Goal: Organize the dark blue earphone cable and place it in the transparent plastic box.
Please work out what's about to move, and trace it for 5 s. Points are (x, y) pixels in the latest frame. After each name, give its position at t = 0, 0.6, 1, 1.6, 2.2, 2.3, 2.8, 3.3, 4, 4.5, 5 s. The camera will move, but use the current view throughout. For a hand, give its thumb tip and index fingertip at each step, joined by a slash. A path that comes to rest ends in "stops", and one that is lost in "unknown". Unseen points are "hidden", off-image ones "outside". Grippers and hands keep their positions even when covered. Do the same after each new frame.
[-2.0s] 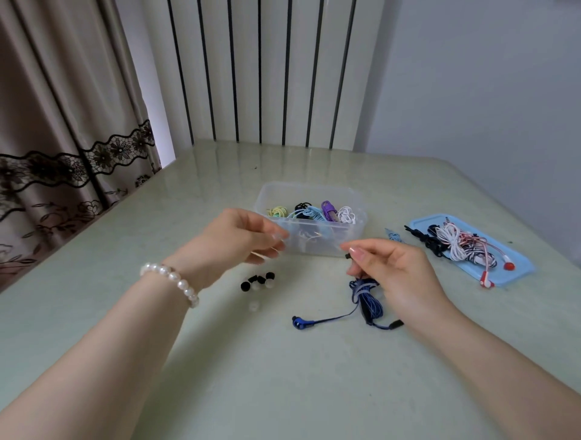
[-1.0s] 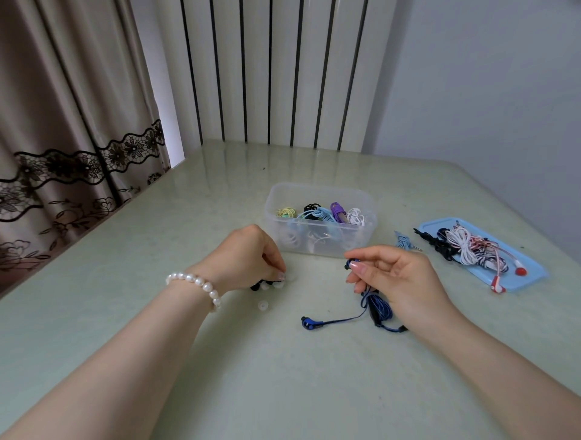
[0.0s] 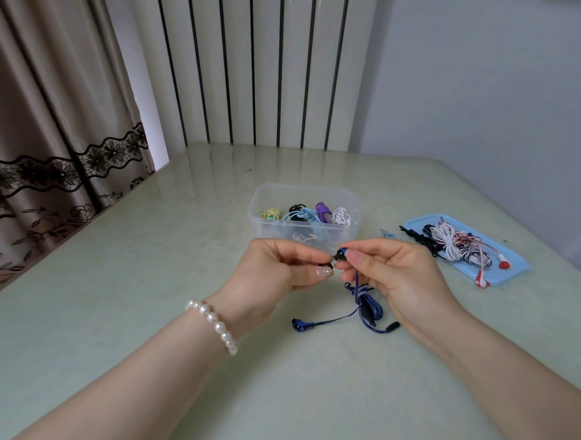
dark blue earphones: (368, 306) (365, 305) (366, 308) (360, 306) (361, 302) (361, 301) (368, 305) (345, 303) (357, 308) stops
black ear tip: (328, 267) (327, 265) (332, 265) (335, 260) (338, 257) (339, 256) (334, 253) (308, 262) (295, 295) stops
left hand: (327, 276)/(332, 261) (330, 281)/(333, 264) (329, 276)/(330, 263) (330, 270)/(332, 262) (328, 264)/(335, 254) (326, 262)/(336, 250) (328, 261)/(335, 256) (306, 260)/(307, 257) (249, 268)/(253, 261) (256, 279)/(254, 274) (253, 271)/(253, 267)
right hand: (348, 258)/(339, 247) (334, 264)/(332, 256) (336, 264)/(334, 257) (336, 259)/(333, 256) (341, 256)/(337, 253) (342, 256)/(336, 250) (338, 253)/(334, 249) (298, 317)/(302, 304) (328, 269)/(321, 268) stops

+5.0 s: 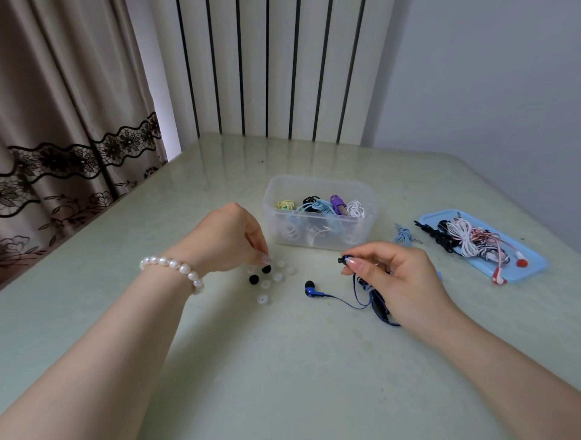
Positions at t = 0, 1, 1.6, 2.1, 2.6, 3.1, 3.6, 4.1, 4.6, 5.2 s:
dark blue earphones: (375, 299) (380, 296) (381, 296) (381, 296) (379, 295) (378, 294) (376, 294) (370, 285) (381, 293) (383, 301)
black ear tip: hidden (339, 261) (343, 255) (343, 252) (345, 254) (352, 251) (351, 254) (353, 247) stops
left hand: (268, 260)/(269, 256) (340, 272)/(345, 253) (344, 270)/(344, 249) (347, 267)/(346, 248) (347, 268)/(345, 252) (349, 261)/(350, 255) (346, 264)/(350, 255) (349, 260)/(348, 249) (347, 249)/(349, 238) (358, 255)/(361, 245)
right hand: (346, 261)/(340, 258) (357, 248)/(348, 248) (353, 247)/(348, 245) (356, 246)/(351, 245) (353, 248)/(348, 247) (354, 247)/(345, 248) (353, 250)/(345, 254) (361, 242)/(352, 251) (360, 240)/(353, 239) (365, 250)/(351, 257)

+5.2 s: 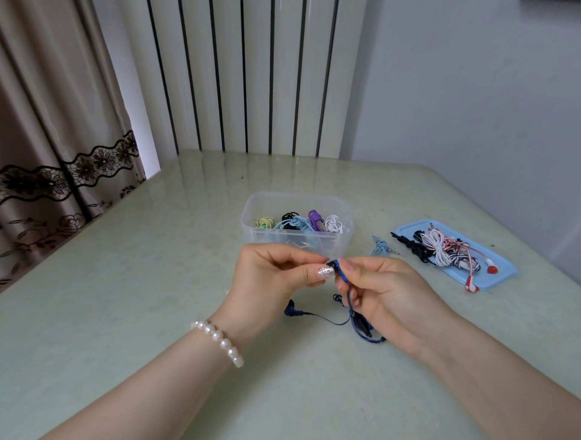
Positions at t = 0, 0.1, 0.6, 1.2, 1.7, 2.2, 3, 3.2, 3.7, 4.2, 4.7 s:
dark blue earphones: (359, 319) (361, 319) (350, 316) (348, 321) (346, 317) (347, 270) (345, 252) (354, 253) (356, 252) (357, 257) (363, 243)
black ear tip: (290, 305) (290, 305) (290, 305) (290, 305) (290, 305) (290, 305) (318, 310) (317, 316) (318, 315) (318, 316) (322, 306)
black ear tip: (331, 265) (333, 266) (333, 262) (331, 268) (318, 266) (293, 255) (322, 257) (326, 263) (328, 263) (329, 270) (334, 255)
left hand: (332, 274)/(334, 263) (334, 275)/(336, 263) (334, 269)/(341, 263) (336, 278)/(339, 265) (321, 271)/(327, 259) (297, 269)/(291, 255) (328, 269)/(325, 253) (327, 271)/(330, 257) (329, 270)/(330, 257) (328, 277)/(334, 268) (325, 265)/(333, 252)
right hand: (339, 268)/(327, 275) (339, 271)/(327, 276) (341, 265)/(331, 275) (336, 261)/(332, 275) (336, 258)/(351, 288) (342, 293)/(354, 284) (328, 265)/(326, 257) (334, 265)/(334, 257) (333, 271)/(334, 255) (332, 276)/(336, 257) (342, 253)/(341, 244)

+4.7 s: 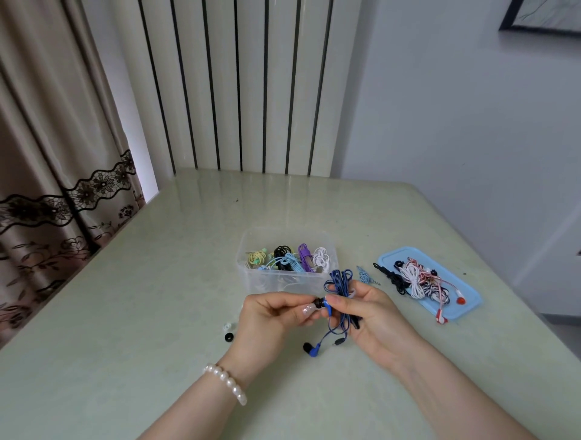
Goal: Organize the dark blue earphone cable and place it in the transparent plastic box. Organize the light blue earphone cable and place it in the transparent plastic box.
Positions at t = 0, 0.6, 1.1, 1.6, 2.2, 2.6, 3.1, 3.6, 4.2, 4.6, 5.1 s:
dark blue earphones: (341, 298) (323, 181) (270, 237) (274, 250) (277, 245) stops
light blue earphones: (365, 277) (365, 277) (365, 277) (365, 277) (365, 277) (365, 277) (353, 284) (344, 308) (325, 322) (317, 326) (307, 333)
black ear tip: (307, 347) (315, 237) hidden hidden hidden hidden hidden hidden hidden hidden hidden
black ear tip: (318, 302) (301, 185) hidden hidden hidden hidden hidden hidden hidden hidden hidden
translucent white ear tip: hidden hidden hidden hidden hidden hidden (263, 324) (264, 327) (302, 305) stops
left hand: (310, 309)/(317, 300) (283, 304)/(279, 305) (283, 306)/(284, 312) (285, 309)/(287, 316) (288, 300)/(293, 304) (261, 286)/(263, 286) (244, 299)/(245, 299) (265, 324)/(268, 314) (298, 311)/(304, 306) (294, 311)/(296, 302) (296, 306)/(300, 299)
right hand: (324, 303)/(324, 292) (307, 175)/(313, 175) (274, 244)/(270, 229) (285, 243)/(281, 246) (379, 278)/(360, 274) (361, 305)/(360, 298) (344, 299)/(347, 298) (320, 307)/(316, 309) (312, 299)/(311, 294) (310, 300)/(308, 294) (308, 303)/(306, 297)

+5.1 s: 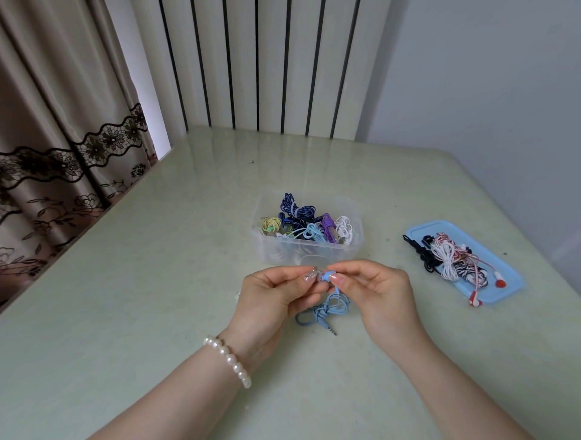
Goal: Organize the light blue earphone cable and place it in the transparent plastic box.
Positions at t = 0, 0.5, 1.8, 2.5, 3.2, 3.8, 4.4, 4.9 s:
light blue earphones: (327, 308) (328, 312) (335, 307) (336, 313) (318, 296) (324, 296) (318, 310) (321, 319)
left hand: (315, 279)/(320, 271) (319, 281)/(326, 276) (322, 282)/(327, 271) (320, 281)/(328, 278) (301, 284)/(303, 271) (312, 284)/(316, 273) (317, 285)/(325, 270) (319, 281)/(325, 274)
right hand: (329, 276)/(327, 270) (330, 278)/(329, 271) (337, 273)/(334, 264) (332, 273)/(321, 269) (354, 298)/(351, 279) (343, 280)/(340, 253) (328, 279)/(328, 277) (328, 278)/(328, 279)

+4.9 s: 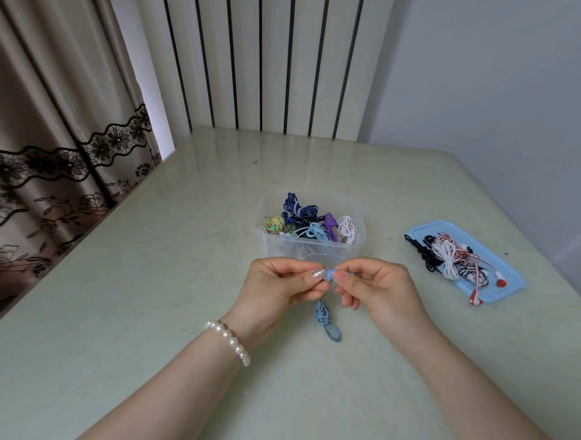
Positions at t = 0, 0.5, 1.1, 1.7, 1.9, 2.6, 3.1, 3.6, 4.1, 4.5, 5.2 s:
light blue earphones: (324, 316) (342, 303) (321, 287) (316, 288) (313, 286) (311, 287) (324, 291) (316, 289) (314, 290) (311, 289) (316, 287)
translucent white ear tip: hidden (252, 273) (252, 273) (252, 273) (253, 275) (306, 261) (294, 253) (300, 258) (313, 261) (306, 260) (312, 265)
left hand: (322, 278)/(328, 272) (258, 275)/(262, 269) (227, 271)/(248, 269) (239, 271)/(244, 266) (252, 277)/(253, 270) (293, 275)/(302, 260) (287, 263)/(292, 255) (295, 267)/(297, 258) (305, 275)/(315, 263) (299, 268)/(303, 258) (306, 271)/(309, 264)
right hand: (331, 276)/(331, 277) (345, 283)/(346, 280) (352, 286)/(351, 276) (316, 250)/(313, 265) (312, 245)/(305, 248) (321, 252)/(315, 249) (363, 242)/(350, 233) (360, 246)/(352, 238) (324, 256)/(320, 249) (315, 266)/(313, 246) (319, 259)/(319, 261)

